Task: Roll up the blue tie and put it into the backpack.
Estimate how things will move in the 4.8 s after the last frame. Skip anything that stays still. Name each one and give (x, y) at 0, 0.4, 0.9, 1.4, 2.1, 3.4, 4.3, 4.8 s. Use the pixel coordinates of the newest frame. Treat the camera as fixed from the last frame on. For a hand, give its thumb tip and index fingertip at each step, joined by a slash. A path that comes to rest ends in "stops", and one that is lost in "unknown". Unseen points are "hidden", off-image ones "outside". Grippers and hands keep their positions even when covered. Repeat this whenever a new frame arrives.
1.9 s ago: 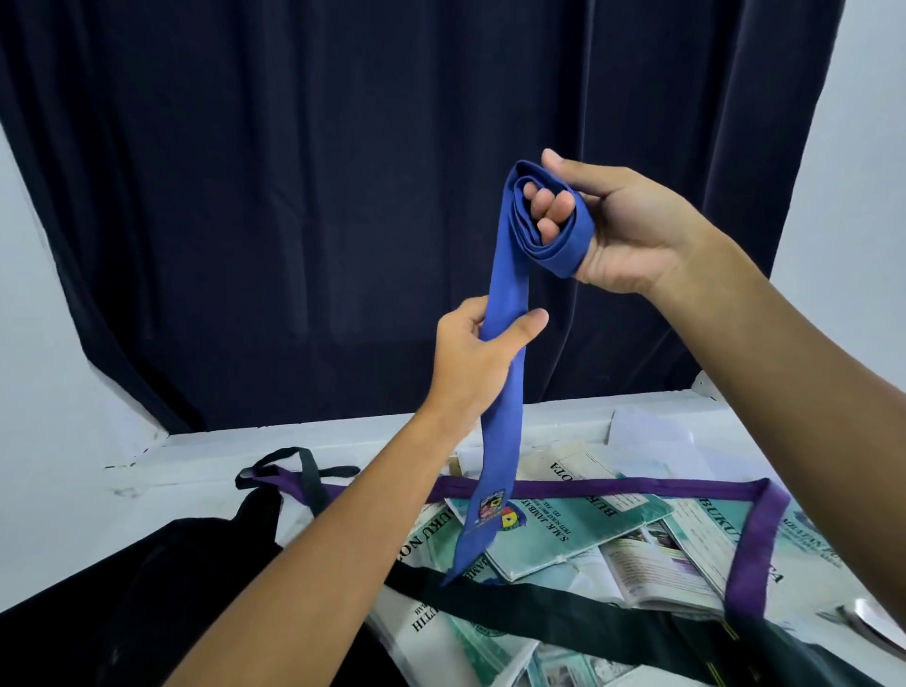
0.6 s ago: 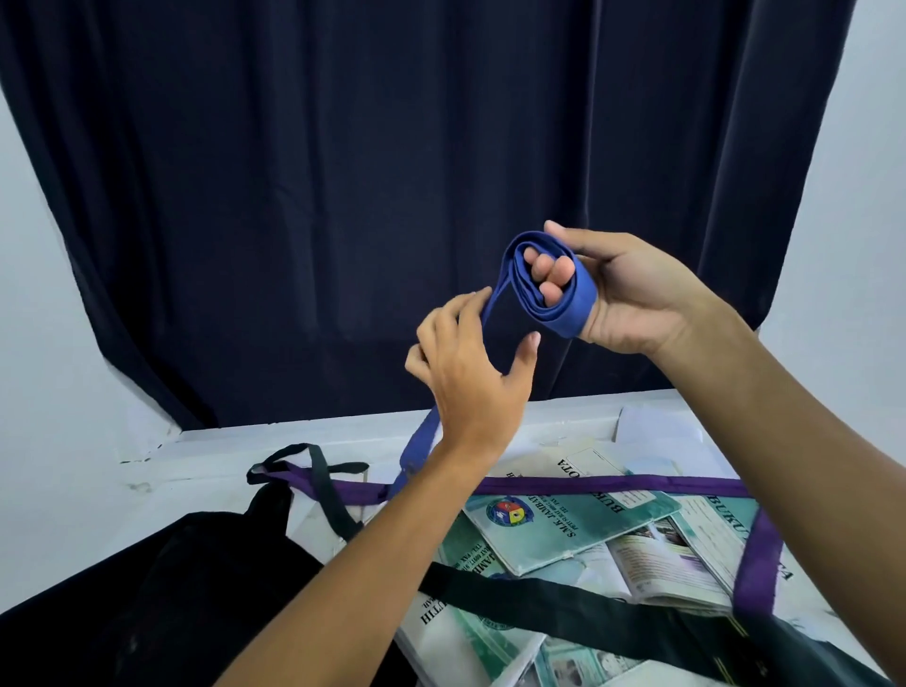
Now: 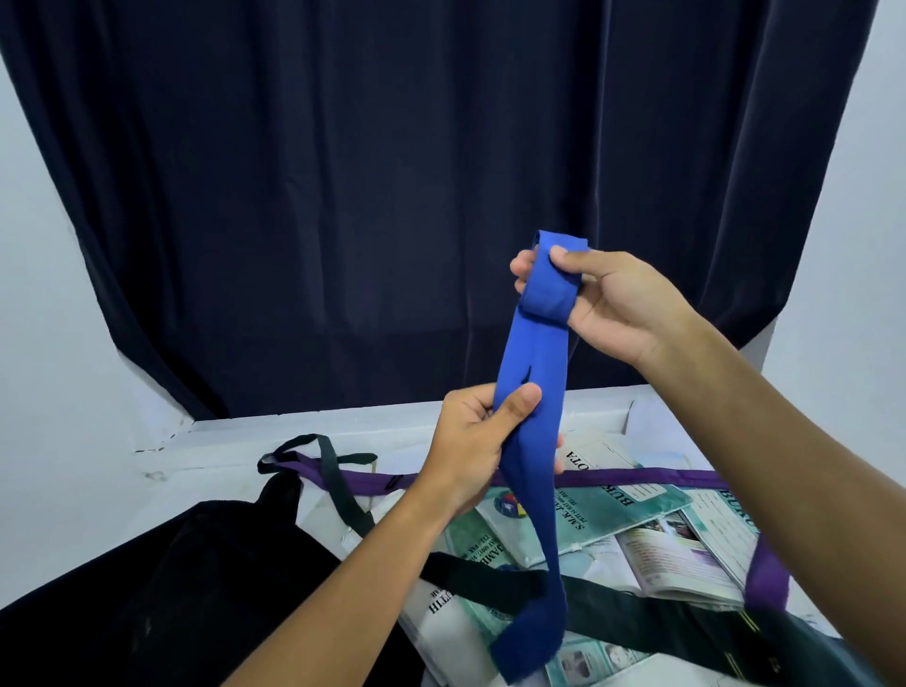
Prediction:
blue tie: (538, 347) (521, 407) (539, 470) (529, 465) (524, 474) (538, 422) (538, 475) (525, 470)
left hand: (539, 389)/(546, 413) (507, 406)/(519, 438) (485, 494)/(497, 456) (466, 443)/(464, 471) (465, 446)/(439, 483) (537, 485)/(538, 477) (482, 401)/(506, 426) (411, 382)/(475, 416)
right hand: (546, 255)/(527, 254) (507, 340)/(517, 367) (573, 504)/(566, 520) (552, 463)/(580, 516) (560, 468)/(562, 517) (555, 331)/(526, 338) (544, 414)/(504, 491) (524, 499)/(510, 511)

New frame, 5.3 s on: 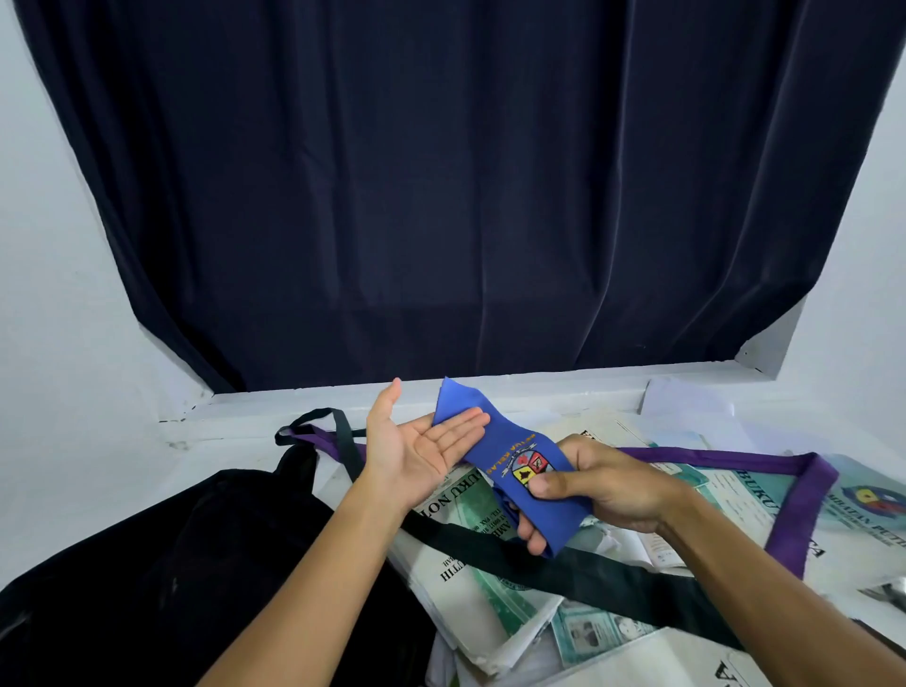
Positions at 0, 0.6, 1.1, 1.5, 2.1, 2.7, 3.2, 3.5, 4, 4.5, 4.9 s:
blue tie: (521, 465) (539, 460) (529, 444) (525, 427) (534, 430) (510, 481) (499, 539) (498, 554) (493, 556) (470, 549) (471, 547)
left hand: (411, 376)/(471, 415) (479, 400)/(513, 437) (483, 418)/(507, 449) (462, 420)/(524, 449) (500, 453)/(497, 426) (537, 522)/(517, 433) (506, 470)/(496, 502) (504, 475)/(488, 506) (485, 466)/(474, 518) (462, 445)/(455, 496) (463, 429)/(464, 484)
right hand: (522, 486)/(510, 504) (517, 416)/(499, 441) (511, 407)/(490, 427) (532, 482)/(492, 434) (532, 458)/(494, 425) (505, 512)/(464, 485) (500, 567)/(445, 540) (499, 582)/(444, 566) (493, 577)/(440, 557) (472, 581)/(428, 550) (470, 581)/(440, 545)

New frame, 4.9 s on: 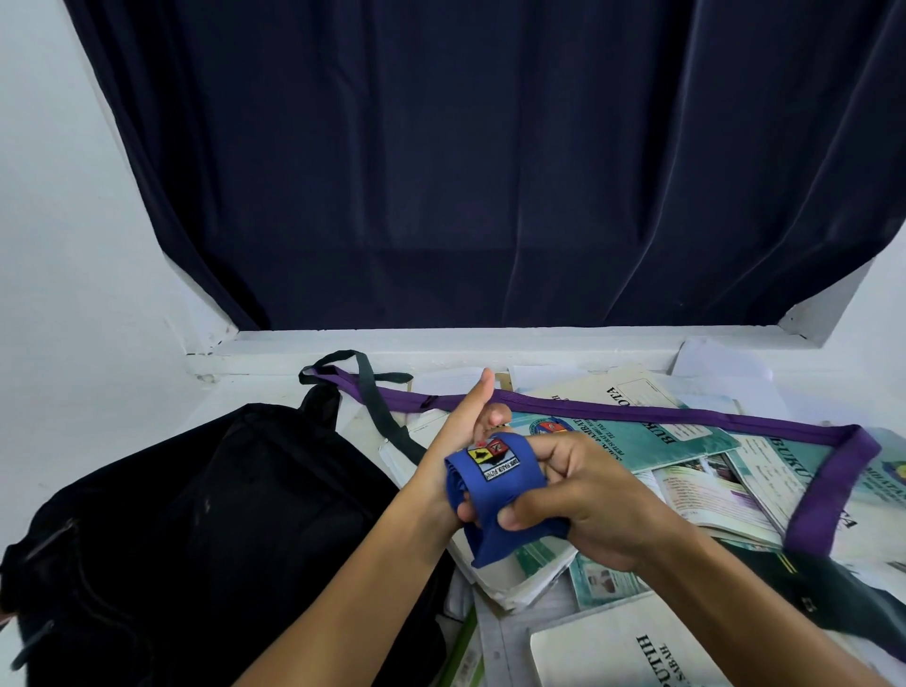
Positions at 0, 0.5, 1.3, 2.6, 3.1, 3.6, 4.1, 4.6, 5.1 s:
blue tie: (501, 492) (499, 491) (511, 472) (505, 460) (494, 464) (492, 464) (496, 464) (523, 483) (510, 495)
left hand: (497, 375)/(495, 430) (486, 361)/(493, 423) (520, 428)/(512, 426) (525, 422)/(513, 418) (488, 415)/(515, 434) (463, 391)/(526, 422) (492, 422)/(511, 421) (509, 455)/(521, 457) (502, 474)/(503, 467)
right hand: (501, 524)/(470, 487) (501, 521)/(471, 484) (492, 493)/(484, 440) (498, 478)/(496, 420) (492, 480)/(514, 407) (488, 481)/(525, 400) (503, 455)/(533, 438) (525, 458)/(510, 460) (516, 483)/(497, 470)

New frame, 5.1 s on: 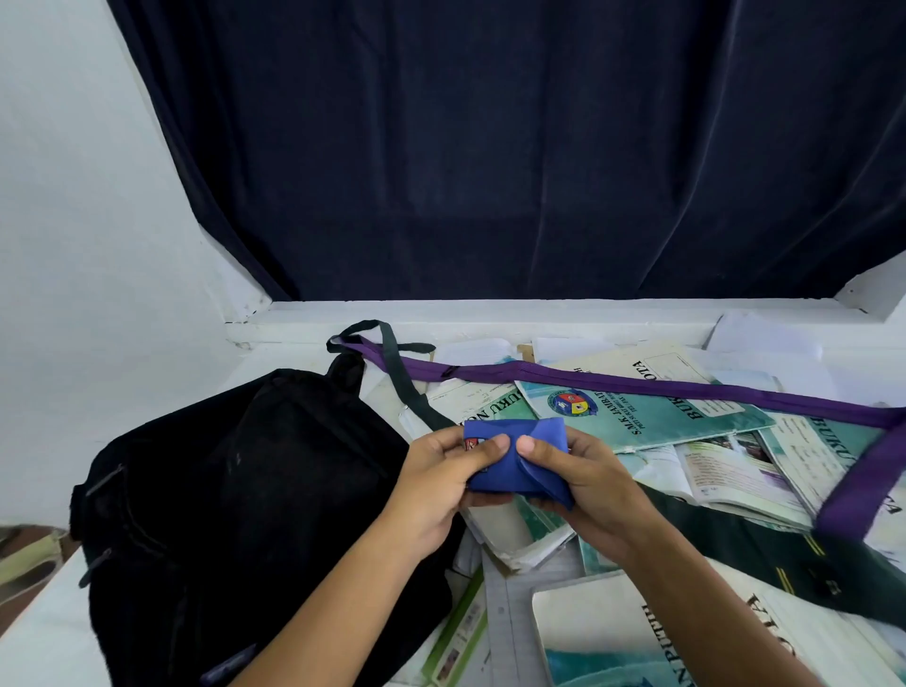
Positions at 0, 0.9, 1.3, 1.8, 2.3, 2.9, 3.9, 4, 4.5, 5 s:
blue tie: (515, 459) (469, 479) (356, 479) (76, 485) (29, 596) (117, 564) (272, 536) (289, 529) (302, 548) (184, 567)
black backpack: (262, 517) (262, 517) (262, 517) (262, 517) (208, 572) (169, 579) (206, 548) stops
left hand: (508, 439)/(510, 432) (463, 483)/(468, 458) (344, 480)/(350, 463) (50, 482)/(101, 465) (1, 593)/(35, 566) (87, 553)/(101, 549) (283, 542)/(266, 526) (297, 543)/(280, 523) (304, 547)/(299, 523) (126, 643)/(231, 546)
right hand: (520, 447)/(503, 435) (478, 471)/(463, 464) (354, 470)/(341, 472) (58, 490)/(81, 495) (134, 565)/(155, 556) (115, 475)/(129, 472) (193, 499)/(182, 480) (196, 501)/(182, 483) (205, 519)/(193, 503) (187, 523)/(201, 506)

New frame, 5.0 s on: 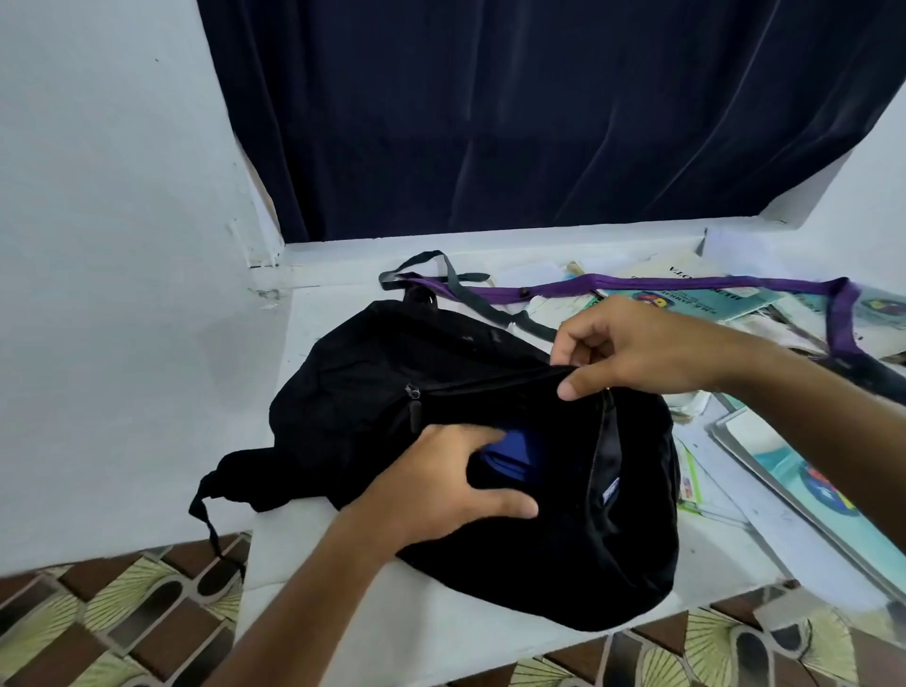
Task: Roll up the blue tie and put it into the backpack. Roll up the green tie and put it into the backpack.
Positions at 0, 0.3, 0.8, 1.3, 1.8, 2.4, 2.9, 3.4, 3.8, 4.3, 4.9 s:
dark green tie: (517, 320) (517, 320) (517, 320) (657, 316) (806, 205) (883, 239) (866, 248) (881, 204) (873, 199) (824, 298) outside
black backpack: (481, 446) (582, 363) stops
left hand: (543, 506)/(511, 437) (487, 451)/(484, 370) (554, 322)/(533, 300) (575, 332)/(550, 298) (657, 276)/(624, 276) (726, 151)/(718, 189) (715, 140)/(690, 208) outside/(747, 97) (699, 19)/(719, 103) (512, 149)/(524, 211) (848, 153)/(848, 209)
right hand: (554, 397)/(558, 381) (509, 443)/(509, 429) (604, 301)/(605, 307) (573, 344)/(598, 328) (700, 243)/(693, 255) (707, 248)/(671, 245) (708, 269)/(703, 273) (722, 196)/(713, 196) (725, 199)/(701, 230) outside/(882, 283) outside

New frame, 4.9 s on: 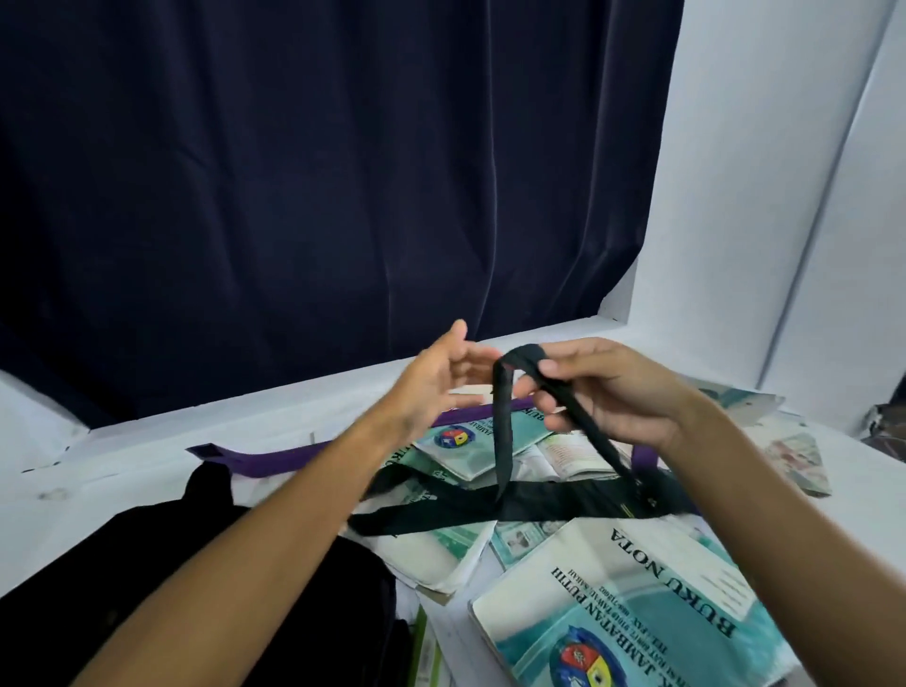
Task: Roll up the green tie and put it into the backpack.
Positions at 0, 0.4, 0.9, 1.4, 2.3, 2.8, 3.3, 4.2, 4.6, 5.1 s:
dark green tie: (503, 489) (495, 485) (532, 496) (537, 435) (495, 398) (468, 423) (509, 408) (516, 462) (508, 412) (497, 408)
left hand: (464, 324)/(502, 366) (486, 316)/(516, 380) (550, 429)/(551, 426) (553, 440)/(579, 471) (454, 322)/(457, 345) (484, 404)/(484, 412) (517, 438)/(518, 456) (492, 382)/(483, 398) (492, 426)/(478, 446) (494, 424)/(496, 430)
right hand: (538, 375)/(511, 382) (568, 410)/(550, 423) (583, 341)/(564, 315) (556, 346)/(546, 303) (553, 452)/(542, 479) (611, 332)/(593, 344) (559, 329)/(539, 307) (521, 471)/(525, 489) (557, 378)/(554, 406) (578, 292)/(542, 307)

